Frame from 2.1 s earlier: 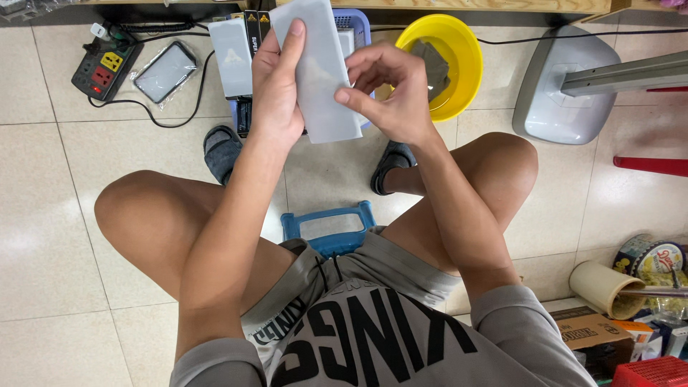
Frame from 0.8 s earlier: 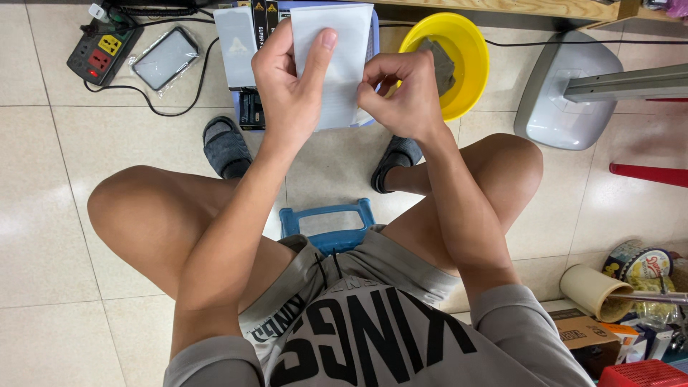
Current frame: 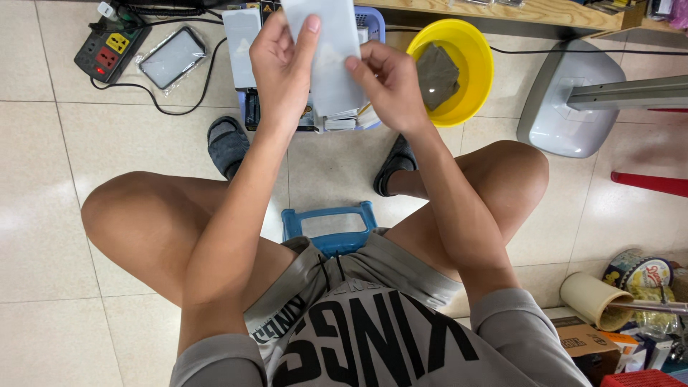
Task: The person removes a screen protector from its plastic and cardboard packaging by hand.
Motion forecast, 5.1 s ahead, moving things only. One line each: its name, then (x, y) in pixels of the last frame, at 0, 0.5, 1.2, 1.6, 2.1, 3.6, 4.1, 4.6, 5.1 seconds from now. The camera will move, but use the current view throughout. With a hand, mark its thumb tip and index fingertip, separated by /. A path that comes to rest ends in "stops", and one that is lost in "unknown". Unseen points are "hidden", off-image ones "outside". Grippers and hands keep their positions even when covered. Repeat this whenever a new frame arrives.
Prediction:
white translucent sleeve with triangle logo: (332, 54) (360, 46) (351, 50) (351, 42) (359, 50) stops
white translucent screen protector sleeve: (241, 47) (241, 47) (241, 47) (247, 47) (247, 44) (433, 44) (412, 42) (445, 34) (400, 92)
black screen protector with gold Super Glass print: hidden hidden hidden hidden hidden (439, 22) outside outside (445, 18)
left hand: (314, 22)/(315, 25) (257, 80)/(253, 74) (270, 83)/(245, 69) (264, 90)/(239, 72) (243, 74)/(234, 67) (399, 104)/(392, 78) (397, 80)/(393, 66) (388, 126)/(375, 70) (387, 108)/(388, 110)
right hand: (349, 61)/(345, 67) (370, 64)/(368, 54) (362, 77)/(367, 72) (361, 62)/(368, 57) (344, 63)/(344, 60) (446, 7)/(433, 16) (411, 21)/(406, 40) outside/(444, 10) outside

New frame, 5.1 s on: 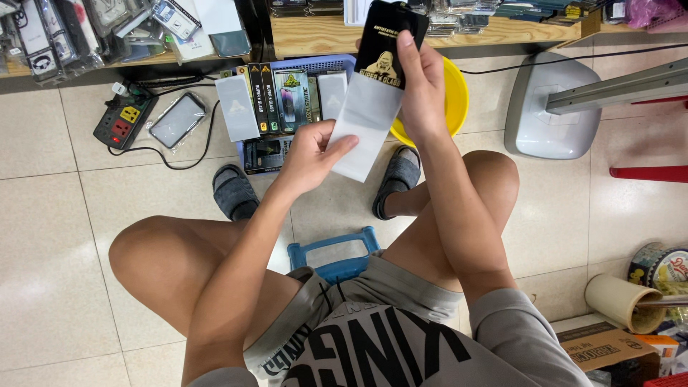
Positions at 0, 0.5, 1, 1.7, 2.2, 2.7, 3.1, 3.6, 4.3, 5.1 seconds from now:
white translucent screen protector sleeve: (363, 126) (295, 133) (278, 147) stops
black screen protector with gold Super Glass print: (386, 62) (411, 54) (389, 71) (362, 78) (361, 77) (378, 83) (370, 82) (370, 81) (381, 96) (372, 117)
left hand: (356, 141)/(358, 142) (268, 147)/(274, 148) (303, 166)/(287, 150) (348, 141)/(350, 90) (348, 125)/(345, 79) (376, 167)/(356, 83) (371, 152)/(351, 87) (371, 154)/(359, 96) (381, 164)/(374, 107) (375, 158)/(369, 113)
right hand: (403, 36)/(371, 43) (452, 26)/(440, 21) (418, 39)/(408, 44) (371, 63)/(390, 19) (374, 80)/(405, 11) (372, 84)/(393, 21) (355, 152)/(393, 19) (352, 117)/(388, 27) (397, 51)/(392, 40) (376, 52)/(383, 73)

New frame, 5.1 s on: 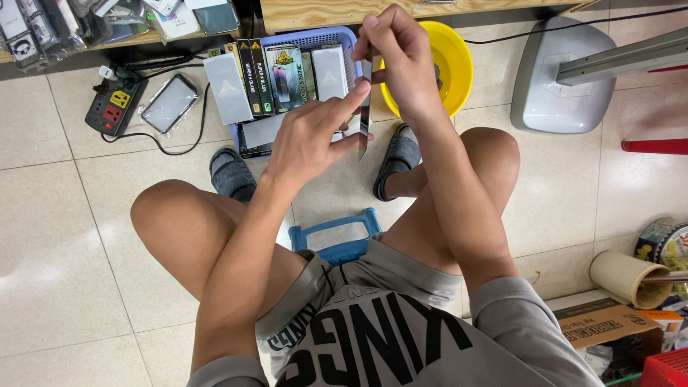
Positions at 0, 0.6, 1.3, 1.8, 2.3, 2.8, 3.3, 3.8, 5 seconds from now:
black screen protector with gold Super Glass print: (365, 95) (355, 103) (339, 93) (342, 93) (343, 100) (327, 80) (311, 62) (297, 70) (310, 81)
left hand: (371, 139)/(362, 90) (370, 139)/(360, 75) (357, 127)/(330, 58) (352, 134)/(333, 60) (371, 113)/(336, 64) (326, 80)/(312, 38) (276, 60)/(291, 48) (283, 61)/(292, 49) (295, 60)/(312, 45)
right hand: (367, 21)/(376, 44) (345, 44)/(330, 41) (333, 146)/(321, 67) (331, 136)/(324, 75) (331, 93)/(331, 82) (320, 86)/(321, 55) (317, 91)/(308, 94) (302, 128)/(300, 93) (307, 120)/(324, 131)

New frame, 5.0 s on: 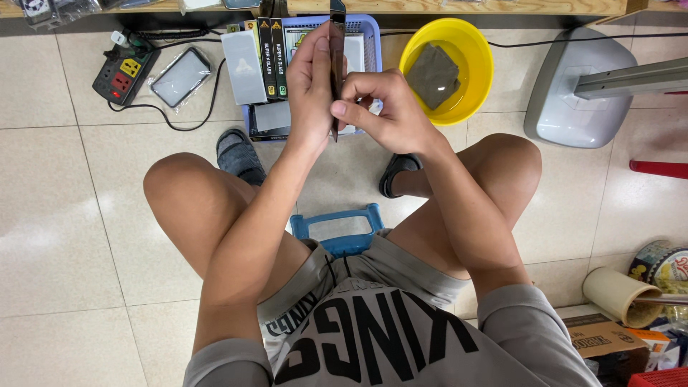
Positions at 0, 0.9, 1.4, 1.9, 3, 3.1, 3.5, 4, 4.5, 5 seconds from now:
black screen protector with gold Super Glass print: (337, 67) (360, 77) (368, 91) (369, 89) (364, 72) (364, 74) (369, 81) (360, 70) (416, 61) (391, 31)
left hand: (322, 43)/(341, 29) (344, 51)/(364, 37) (356, 61)/(376, 50) (354, 58)/(371, 44) (391, 101)/(371, 28) (392, 103)/(371, 30) (399, 106)/(379, 38) (403, 102)/(358, 21) (416, 133)/(389, 41) (383, 90)/(356, 15)
right hand: (331, 106)/(346, 120) (358, 94)/(357, 118) (391, 74)/(385, 104) (395, 92)/(384, 110) (402, 55)/(432, 76) (401, 53)/(430, 75) (402, 46)/(424, 79) (388, 43)/(388, 61) outside/(441, 36) (353, 83)/outside

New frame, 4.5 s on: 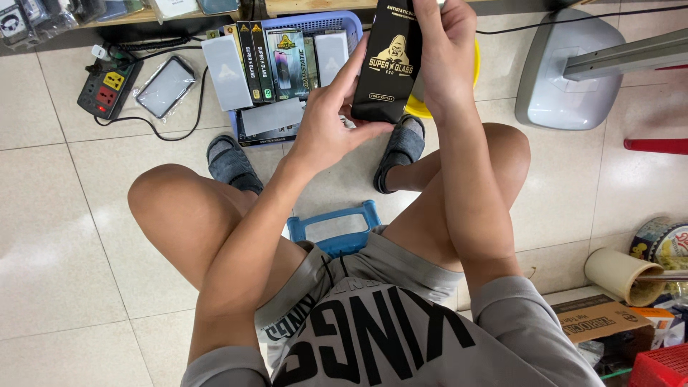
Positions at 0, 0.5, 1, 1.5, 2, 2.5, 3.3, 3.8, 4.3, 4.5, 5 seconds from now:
black screen protector with gold Super Glass print: (391, 56) (363, 27) (366, 30) (354, 30) (362, 29) (358, 21) (379, 28) (370, 22) (374, 21) (374, 21) (389, 35)
left hand: (398, 128)/(362, 37) (362, 88)/(326, 14) (379, 96)/(328, 17) (372, 97)/(310, 11) (367, 94)/(319, 18) (361, 83)/(317, 13) (362, 92)/(369, 64) (364, 79)/(338, 47) (360, 79)/(340, 54) (359, 76)/(336, 46) (367, 91)/(354, 53)
right hand: outside/(415, 29) (329, 82)/outside (369, 25)/(399, 7) (361, 86)/outside (385, 40)/outside (377, 29)/outside (415, 20)/outside (407, 8)/outside (343, 54)/(361, 13) (359, 38)/(367, 10) (372, 19)/outside

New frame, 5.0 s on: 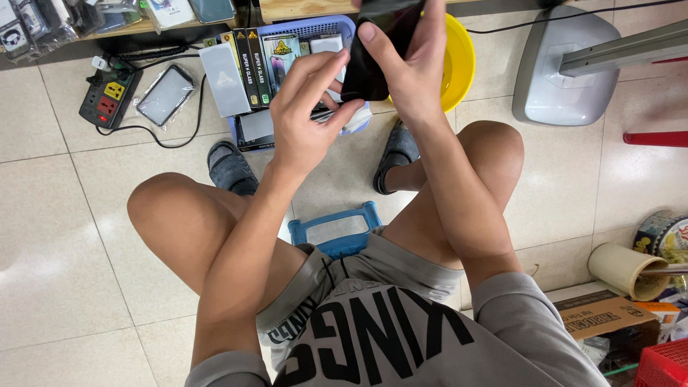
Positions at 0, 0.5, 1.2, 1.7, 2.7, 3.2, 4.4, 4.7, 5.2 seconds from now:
black screen protector with gold Super Glass print: (381, 39) (389, 46) (388, 49) (389, 52) (371, 35) (350, 50) (349, 58) stops
left hand: (362, 94)/(346, 57) (366, 107)/(356, 52) (370, 110)/(359, 55) (372, 110)/(360, 57) (345, 82)/(360, 65) (360, 87)/(313, 27) (340, 82)/(318, 32) stops
right hand: (363, 24)/outside (374, 15)/outside (394, 10)/outside (392, 9)/outside (370, 21)/outside (401, 16)/(379, 2) (404, 10)/(391, 33) (405, 13)/(398, 37) (403, 14)/(393, 33)

